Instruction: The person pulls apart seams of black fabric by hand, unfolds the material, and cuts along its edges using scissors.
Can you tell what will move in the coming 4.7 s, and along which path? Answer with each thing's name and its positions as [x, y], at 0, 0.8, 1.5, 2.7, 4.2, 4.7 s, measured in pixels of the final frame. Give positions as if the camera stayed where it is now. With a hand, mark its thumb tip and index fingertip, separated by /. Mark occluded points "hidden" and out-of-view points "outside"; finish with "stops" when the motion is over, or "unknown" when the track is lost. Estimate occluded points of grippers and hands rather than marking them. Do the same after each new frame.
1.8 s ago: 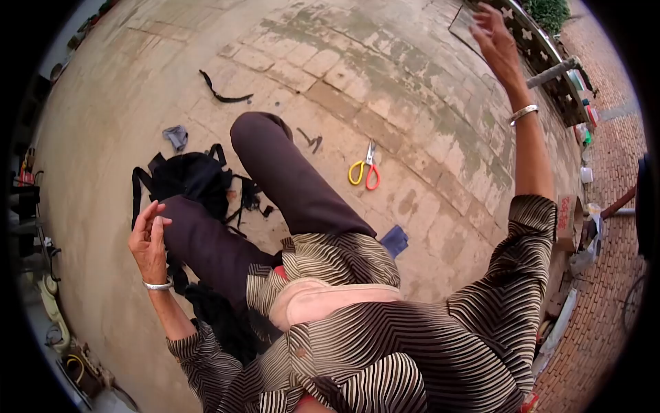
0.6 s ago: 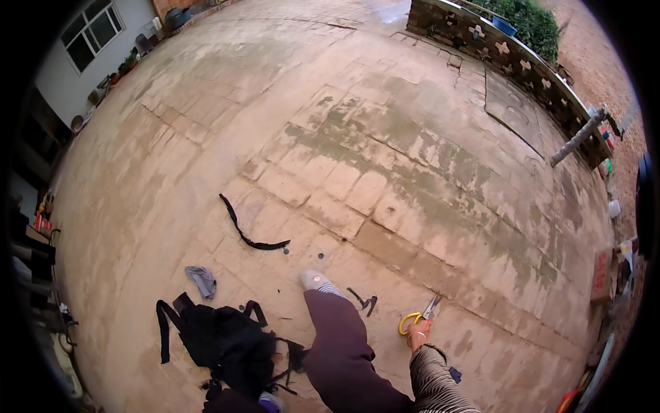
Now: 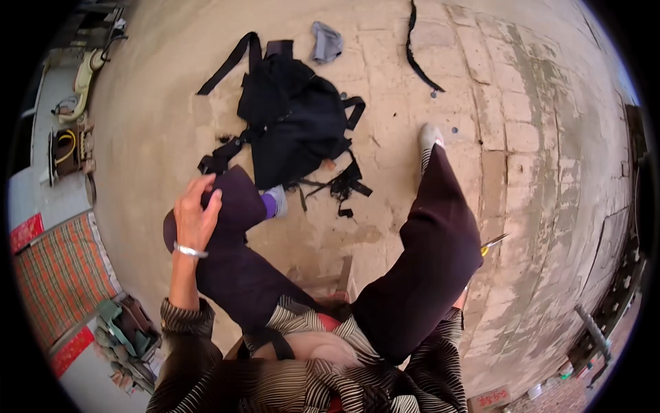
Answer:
scissors with red and yellow handles: [487, 247] [336, 168] [326, 221] [384, 171] outside outside
large black fabric piece: [294, 122] [296, 120] [280, 118] [286, 114] [257, 128] [229, 161]
left hand: [213, 189]/[211, 174] [260, 174]/[255, 179] [293, 145]/[281, 136] [256, 142]/[256, 138] [180, 83]/[181, 81] [96, 167]/[96, 167]
right hand: [473, 238]/[470, 240] [486, 201]/[489, 196] [480, 177]/[480, 201] [500, 195]/[499, 201] [404, 233]/[414, 225] [216, 272]/[239, 270]

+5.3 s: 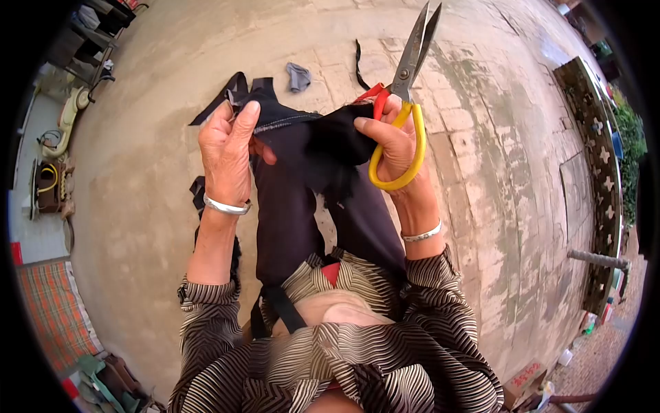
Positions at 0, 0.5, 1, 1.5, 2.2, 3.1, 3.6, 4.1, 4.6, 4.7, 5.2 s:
scissors with red and yellow handles: [401, 97] [407, 182] [412, 183] [420, 192] [419, 218] stops
large black fabric piece: [315, 139] [330, 180] [334, 168] [339, 173] [338, 167] [341, 164] [341, 163] [337, 167] [342, 176] [342, 176] [326, 176]
left hand: [254, 104]/[256, 117] [310, 205]/[294, 181] [341, 196]/[334, 184] [328, 193]/[332, 185] [326, 180]/[325, 177] [327, 180]/[332, 170] [323, 186]/[319, 188] [253, 170]/[258, 168] [285, 187]/[290, 168] [313, 183]/[309, 164] [317, 134]/[318, 132]
right hand: [358, 123]/[371, 115] [377, 199]/[387, 192] [384, 196]/[392, 192] [410, 200]/[413, 206] [409, 194]/[419, 187] [363, 177]/[368, 175] [366, 181]/[376, 183] [417, 161]/[416, 164] [426, 177]/[420, 162] [418, 171]/[413, 152] [333, 144]/[343, 145]

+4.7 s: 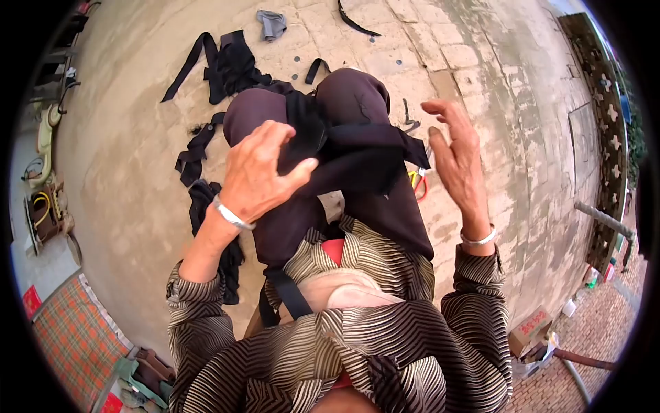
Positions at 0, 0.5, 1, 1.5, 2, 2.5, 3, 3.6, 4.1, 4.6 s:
large black fabric piece: [335, 148] [314, 147] [233, 74] [321, 172] [318, 172] [311, 160] [294, 164] [313, 171] [322, 163] [327, 160]
left hand: [298, 161]/[288, 137] [295, 93]/[296, 90] [137, 45]/[149, 37] [238, 221]/[240, 211] [302, 142]/[301, 124] [226, 128]/[226, 127] [205, 200]/[212, 191] [294, 151]/[291, 120] [271, 127]/[283, 119] [300, 135]/[298, 146]
right hand: [433, 133]/[426, 109] [317, 105]/[331, 104] outside [428, 158]/[425, 156] [334, 147]/[339, 139] [382, 98]/[389, 102] [413, 159]/[413, 158] [406, 193]/[398, 182] [467, 141]/[456, 136] [416, 124]/[412, 100]

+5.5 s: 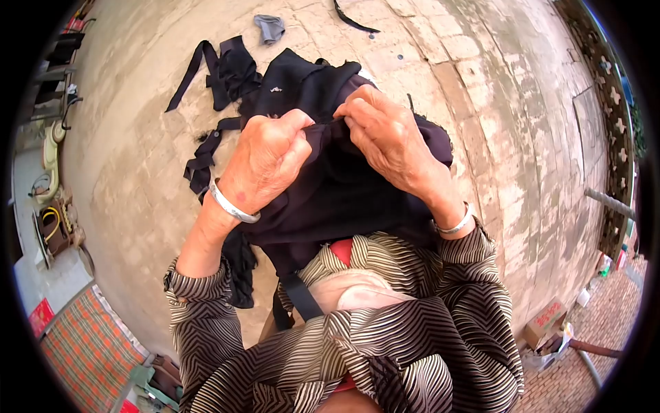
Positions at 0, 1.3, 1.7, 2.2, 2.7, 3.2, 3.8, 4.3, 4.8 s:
scissors with red and yellow handles: [440, 158] [440, 158] [440, 158] [440, 158] [440, 158] [440, 158] [440, 158] [440, 158] [423, 175]
large black fabric piece: [330, 155] [333, 165] [324, 163] [332, 160] [333, 160] [334, 162] [339, 162] [346, 173] [353, 149]
left hand: [301, 135]/[308, 129] [348, 224]/[354, 208] [353, 205]/[360, 203] [289, 166]/[324, 163] [277, 175]/[322, 162] [289, 174]/[331, 162] [292, 173]/[331, 159] [284, 173]/[321, 156] [307, 155]/[326, 162]
right hand: [353, 127]/[344, 116] [374, 164]/[381, 133] [349, 151]/[348, 134] [363, 134]/[367, 138] [355, 165]/[353, 145] [359, 158]/[361, 151] [377, 119]/[385, 116] [478, 106]/[469, 99] [419, 188]/[422, 191]

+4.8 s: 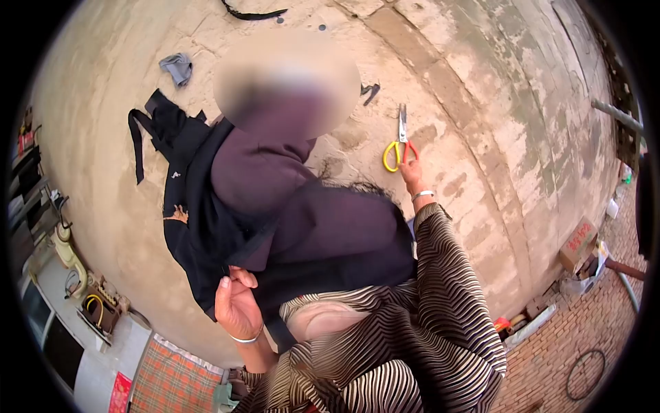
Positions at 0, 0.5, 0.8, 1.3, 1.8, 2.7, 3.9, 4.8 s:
scissors with red and yellow handles: [401, 142] [405, 143] [410, 121] [246, 208] [231, 173] [269, 262] [369, 287] [316, 226]
large black fabric piece: [263, 237] [243, 235] [229, 243] [225, 295] [227, 256] [272, 341] [263, 324] [252, 314]
left hand: [219, 280]/[239, 273] [220, 273]/[225, 275] [219, 275]/[228, 256] [198, 270]/[167, 268] [177, 199]/[167, 180] [252, 352]/[250, 344] [256, 325]/[255, 321] [262, 326]/[259, 325]
right hand: [399, 164]/[404, 164] [395, 151]/[405, 147] [396, 138]/[400, 138] [230, 235]/[203, 218] [230, 212]/[213, 194] [292, 302]/[287, 301] [339, 360]/[355, 337] [266, 293]/[288, 284]

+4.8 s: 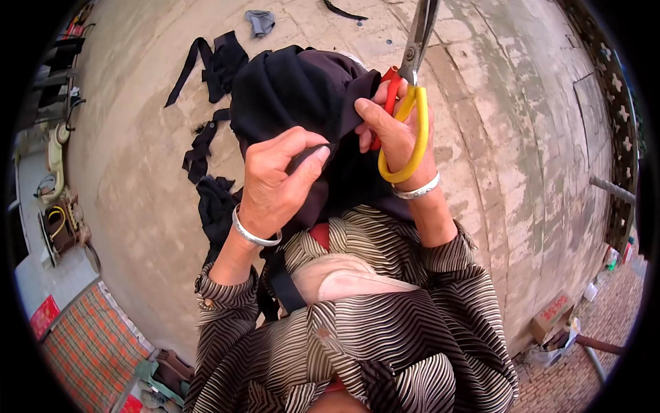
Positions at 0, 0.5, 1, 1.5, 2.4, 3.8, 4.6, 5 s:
scissors with red and yellow handles: [408, 78] [427, 109] [391, 57] [428, 78] [439, 136] [385, 124] [405, 92] [426, 160]
large black fabric piece: [320, 129] [321, 139] [319, 142] [306, 136] [312, 144] [304, 152] [320, 143] [318, 143]
left hand: [319, 151]/[319, 144] [299, 133]/[305, 130] [275, 138]/[284, 125] [251, 145]/[266, 128] [324, 202]/[329, 183] [326, 215]/[334, 200] [312, 160]/[313, 155] [304, 141]/[307, 142]
right hand: [354, 104]/[375, 106] [385, 114]/[399, 83] [367, 88]/[374, 76] [383, 102]/[385, 74] [418, 139]/[421, 111] [362, 154]/[367, 132] [375, 119]/[379, 119] [389, 172]/[402, 164]

